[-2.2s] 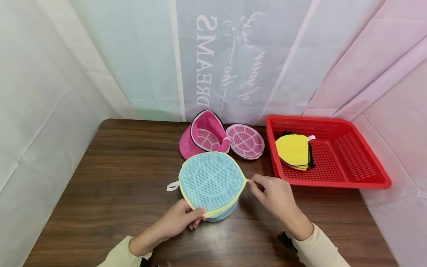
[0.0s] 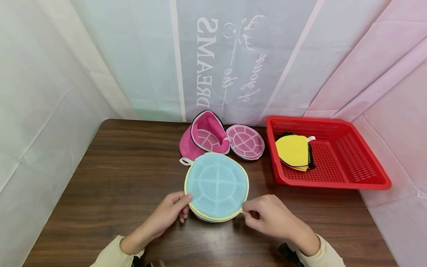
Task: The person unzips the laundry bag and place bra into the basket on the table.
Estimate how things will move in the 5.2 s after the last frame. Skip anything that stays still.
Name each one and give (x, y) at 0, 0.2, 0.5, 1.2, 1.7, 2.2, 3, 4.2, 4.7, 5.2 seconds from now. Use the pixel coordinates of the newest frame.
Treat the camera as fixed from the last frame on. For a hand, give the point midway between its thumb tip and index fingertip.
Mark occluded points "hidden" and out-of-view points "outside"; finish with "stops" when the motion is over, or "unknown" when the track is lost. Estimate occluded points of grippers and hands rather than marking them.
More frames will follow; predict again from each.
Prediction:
left hand: (192, 205) (193, 204) (197, 208) (196, 209) (197, 209) (202, 215) (211, 219) stops
right hand: (254, 218) (252, 220) (252, 219) (248, 224) (243, 228) (239, 229) (232, 230) stops

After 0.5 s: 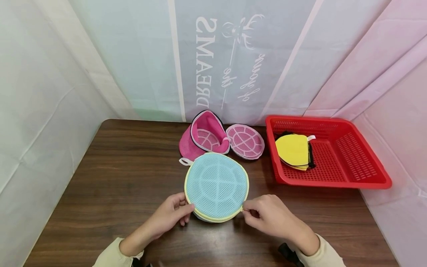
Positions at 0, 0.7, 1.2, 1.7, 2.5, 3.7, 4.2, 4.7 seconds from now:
left hand: (197, 207) (196, 209) (197, 209) (202, 214) (211, 218) stops
right hand: (252, 219) (248, 223) (243, 228) (239, 228) (232, 230) stops

